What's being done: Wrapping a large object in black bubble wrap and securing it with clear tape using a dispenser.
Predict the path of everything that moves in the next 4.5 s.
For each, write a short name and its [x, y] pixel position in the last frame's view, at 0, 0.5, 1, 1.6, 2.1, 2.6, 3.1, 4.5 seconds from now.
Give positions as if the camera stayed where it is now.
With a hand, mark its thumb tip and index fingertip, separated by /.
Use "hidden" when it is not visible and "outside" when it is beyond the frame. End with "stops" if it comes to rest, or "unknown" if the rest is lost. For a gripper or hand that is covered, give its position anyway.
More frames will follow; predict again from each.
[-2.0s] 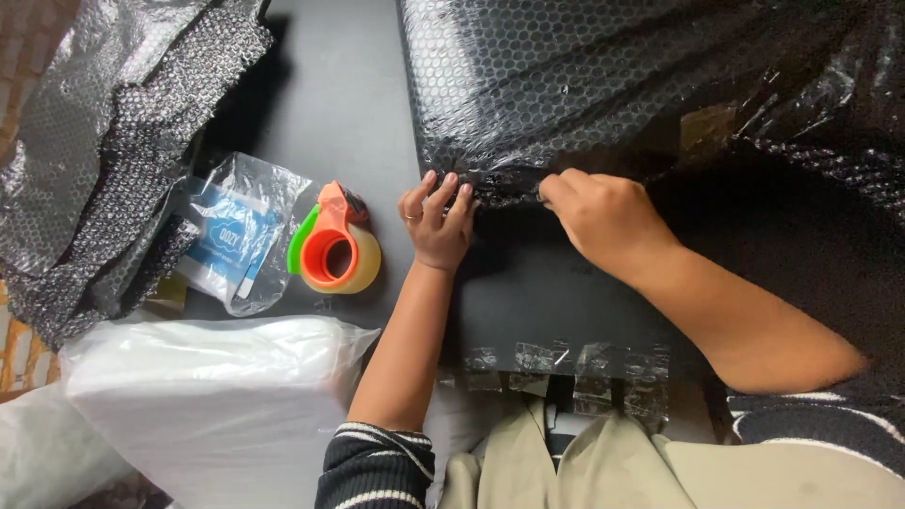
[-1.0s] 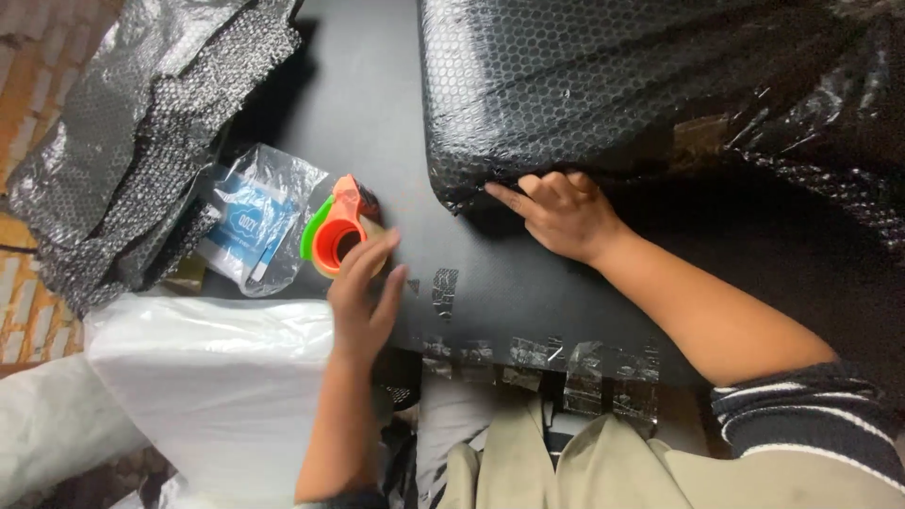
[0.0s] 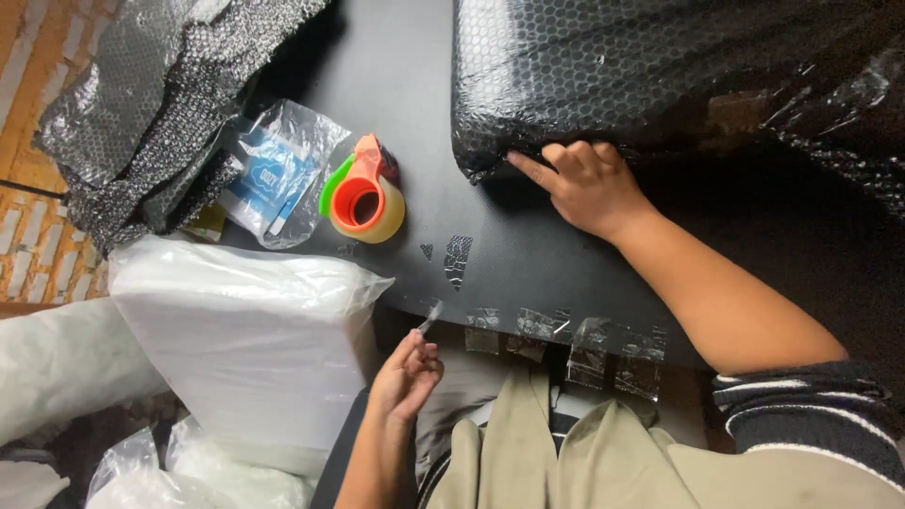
large package in black bubble wrap: [651, 64] [660, 45] [682, 13] [690, 13] [694, 15] [685, 17] [685, 20] [681, 27]
strip of clear tape: [431, 315] [456, 261] [497, 163] [493, 142] [496, 134] hidden hidden hidden
left hand: [416, 335]/[417, 338] [477, 256]/[459, 251] [506, 161]/[477, 146] [501, 161]/[494, 98] [510, 143]/[494, 105] [480, 114]/[473, 79] [646, 264]/[700, 245] [753, 254]/[754, 257]
right hand: [559, 172]/[513, 154] [559, 172]/[510, 155] [560, 171]/[521, 156] [568, 167]/[515, 153] [562, 172]/[513, 149] outside outside [749, 272]/[800, 240]

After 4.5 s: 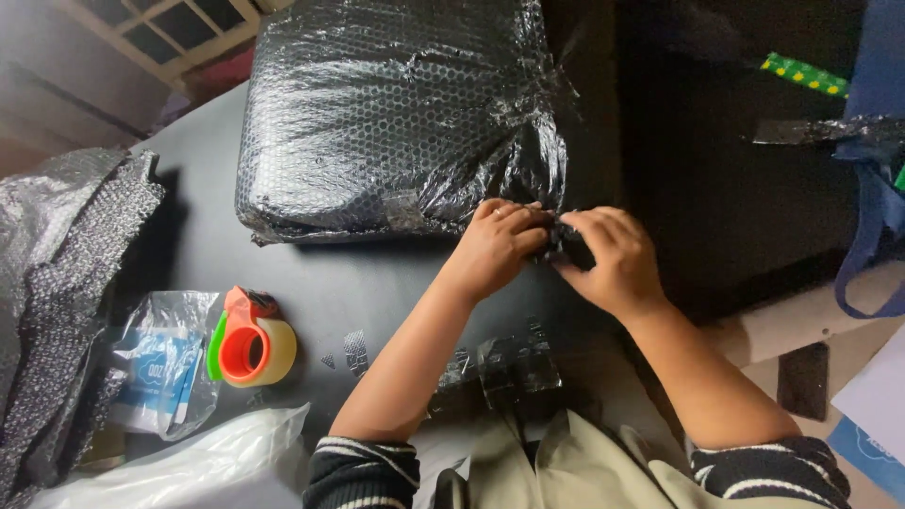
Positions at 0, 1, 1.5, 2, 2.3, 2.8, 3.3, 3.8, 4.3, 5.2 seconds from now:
large package in black bubble wrap: [403, 120] [405, 123] [412, 143] [412, 173] [410, 173] [411, 152] [412, 117] [414, 106] [416, 103] [397, 121]
strip of clear tape: [408, 404] [408, 404] [408, 404] [410, 402] [395, 405] [398, 479] [537, 248] [537, 215] [535, 215] hidden
left hand: [544, 239]/[547, 240] [511, 224]/[500, 216] [358, 441]/[350, 443] [409, 424]/[411, 424] [387, 427]/[393, 427] [415, 472]/[409, 473] [541, 244]/[520, 226] [536, 218]/[535, 137] [550, 228]/[540, 181] [499, 284]/[469, 236]
right hand: [553, 252]/[560, 216] [564, 197]/[589, 205] [576, 206]/[589, 206] [572, 194]/[583, 180] [571, 193]/[582, 180] [566, 197]/[576, 184] [561, 202]/[569, 188] [561, 207]/[570, 191] [562, 205]/[569, 191] [670, 186]/[671, 152]

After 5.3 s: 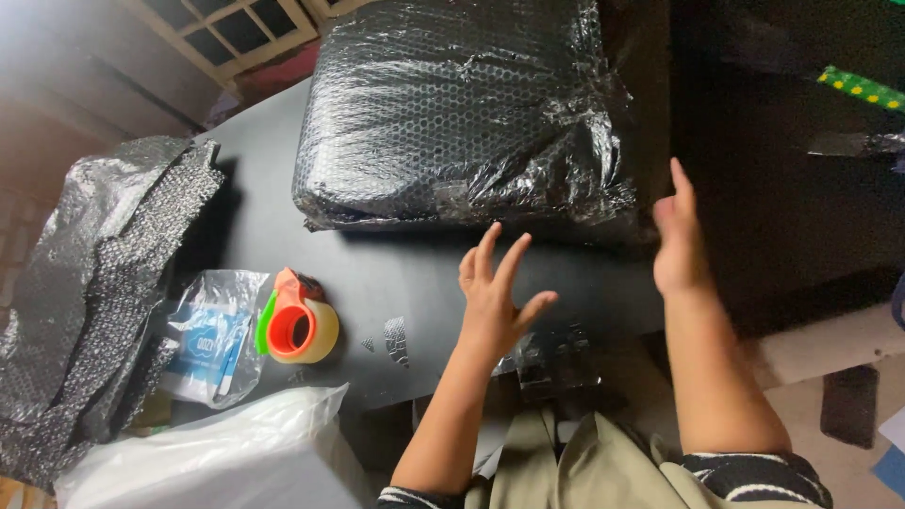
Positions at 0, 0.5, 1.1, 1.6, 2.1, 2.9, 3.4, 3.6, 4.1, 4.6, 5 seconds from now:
large package in black bubble wrap: [460, 113] [430, 149] [454, 138] [491, 159] [486, 166] [473, 176] [470, 171] [473, 172] [451, 154] [446, 154] [454, 147]
left hand: [555, 293]/[527, 241] [491, 316]/[459, 277] [449, 310]/[421, 258] [497, 336]/[458, 263] [369, 321]/[376, 257] [509, 312]/[503, 294] [498, 291]/[504, 283] [504, 299]/[510, 298] [488, 252]/[489, 255] [462, 256]/[466, 256] [455, 241]/[463, 241]
right hand: [661, 202]/[674, 163] [538, 271]/[527, 247] [629, 136]/[646, 147] [468, 438]/[448, 387] [581, 299]/[572, 282] [559, 238]/[555, 242] [529, 262]/[524, 264] [533, 253]/[530, 253] [511, 264]/[506, 239] [514, 268]/[504, 238] [489, 227]/[500, 231]

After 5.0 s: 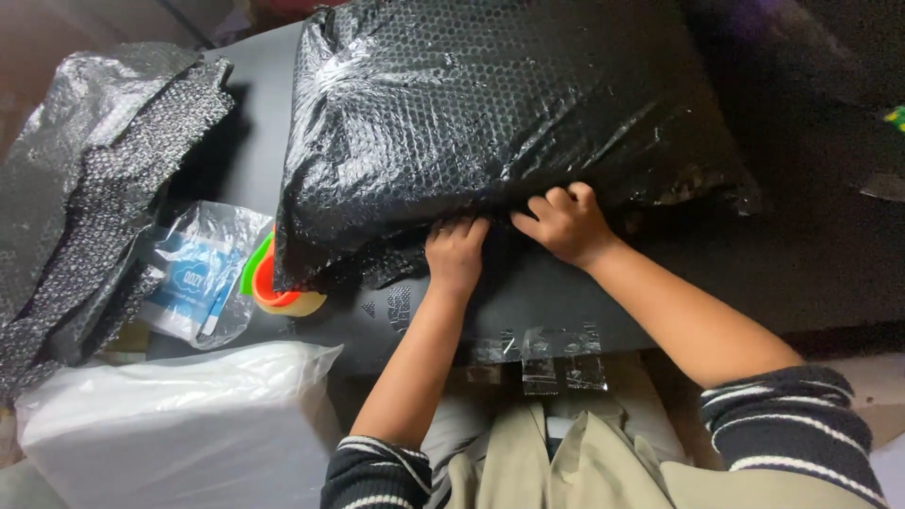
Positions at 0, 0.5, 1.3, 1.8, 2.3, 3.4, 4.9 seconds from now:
large package in black bubble wrap: [495, 120] [497, 126] [495, 130] [499, 146] [495, 162] [501, 149] [510, 102]
strip of clear tape: [539, 361] [539, 361] [539, 361] [539, 361] [539, 361] [462, 218] hidden
left hand: [478, 221]/[486, 222] [472, 227]/[482, 219] [450, 233]/[449, 221] [430, 225]/[434, 233] [435, 221]/[430, 229] [442, 223]/[433, 224] [311, 215]/[250, 206]
right hand: [516, 213]/[528, 219] [524, 210]/[527, 222] [509, 242]/[483, 226] [509, 243]/[495, 234] [535, 328]/[530, 310] [472, 210]/[479, 225] [605, 139]/[600, 138]

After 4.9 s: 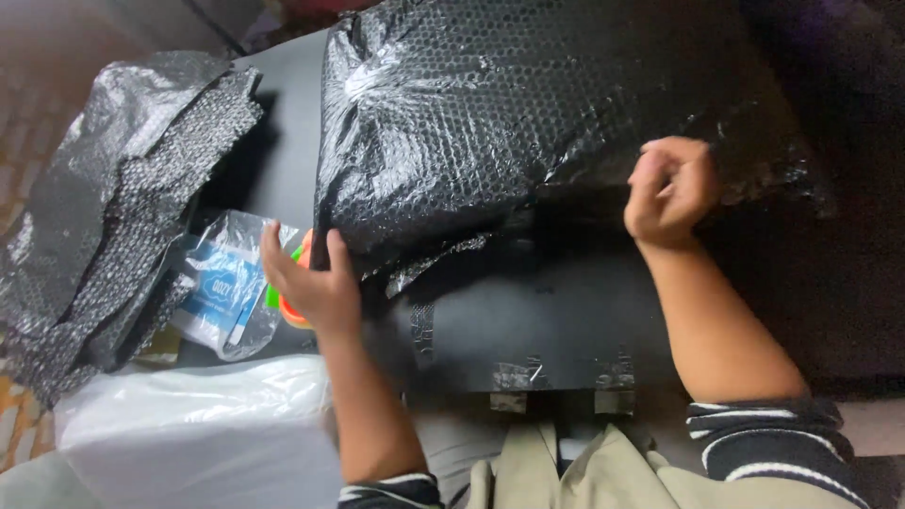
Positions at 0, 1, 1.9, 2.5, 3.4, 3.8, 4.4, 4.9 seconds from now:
large package in black bubble wrap: [544, 113] [554, 132] [546, 133] [543, 136] [531, 143] [520, 164] [506, 173] [510, 160]
strip of clear tape: [511, 387] [511, 387] [511, 387] [511, 387] [511, 387] [511, 387] [510, 386] [500, 372]
left hand: [334, 231]/[273, 223] [442, 343]/[435, 332] [475, 298]/[479, 282] [462, 293]/[463, 290] [453, 290]/[466, 279] stops
right hand: [651, 153]/[645, 152] [522, 304]/[480, 290] [486, 287]/[499, 302] [481, 277]/[470, 276] [574, 262]/[563, 253] [649, 363]/[647, 339] [536, 388]/[528, 392] [509, 377]/[508, 382]

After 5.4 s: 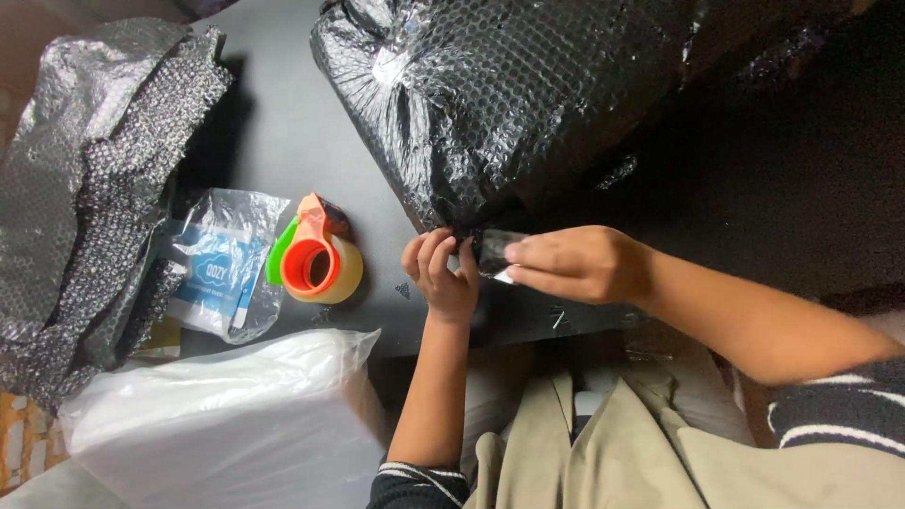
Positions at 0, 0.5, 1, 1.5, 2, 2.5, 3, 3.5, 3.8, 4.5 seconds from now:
large package in black bubble wrap: [523, 85] [513, 84] [522, 76] [528, 67] [534, 51] [538, 49] [590, 46] [550, 85] [534, 88] [556, 70]
strip of clear tape: [495, 252] [472, 229] [458, 226] [458, 235] [447, 232] hidden hidden hidden hidden hidden
left hand: [469, 238]/[450, 238] [466, 237]/[453, 241] [463, 240]/[455, 240] [472, 251]/[440, 245] [466, 240]/[421, 245] [428, 228]/[399, 233] [428, 241]/[396, 245] [500, 272]/[481, 264] [635, 294]/[669, 257] [629, 262]/[635, 255]
right hand: [526, 277]/[509, 277] [502, 232]/[489, 228] [469, 225]/[466, 217] [481, 223]/[478, 222] [471, 225]/[463, 210] [663, 52]/[672, 6] [809, 7]/outside [802, 255]/[818, 239] [750, 285]/[728, 264] [717, 245]/[752, 275]

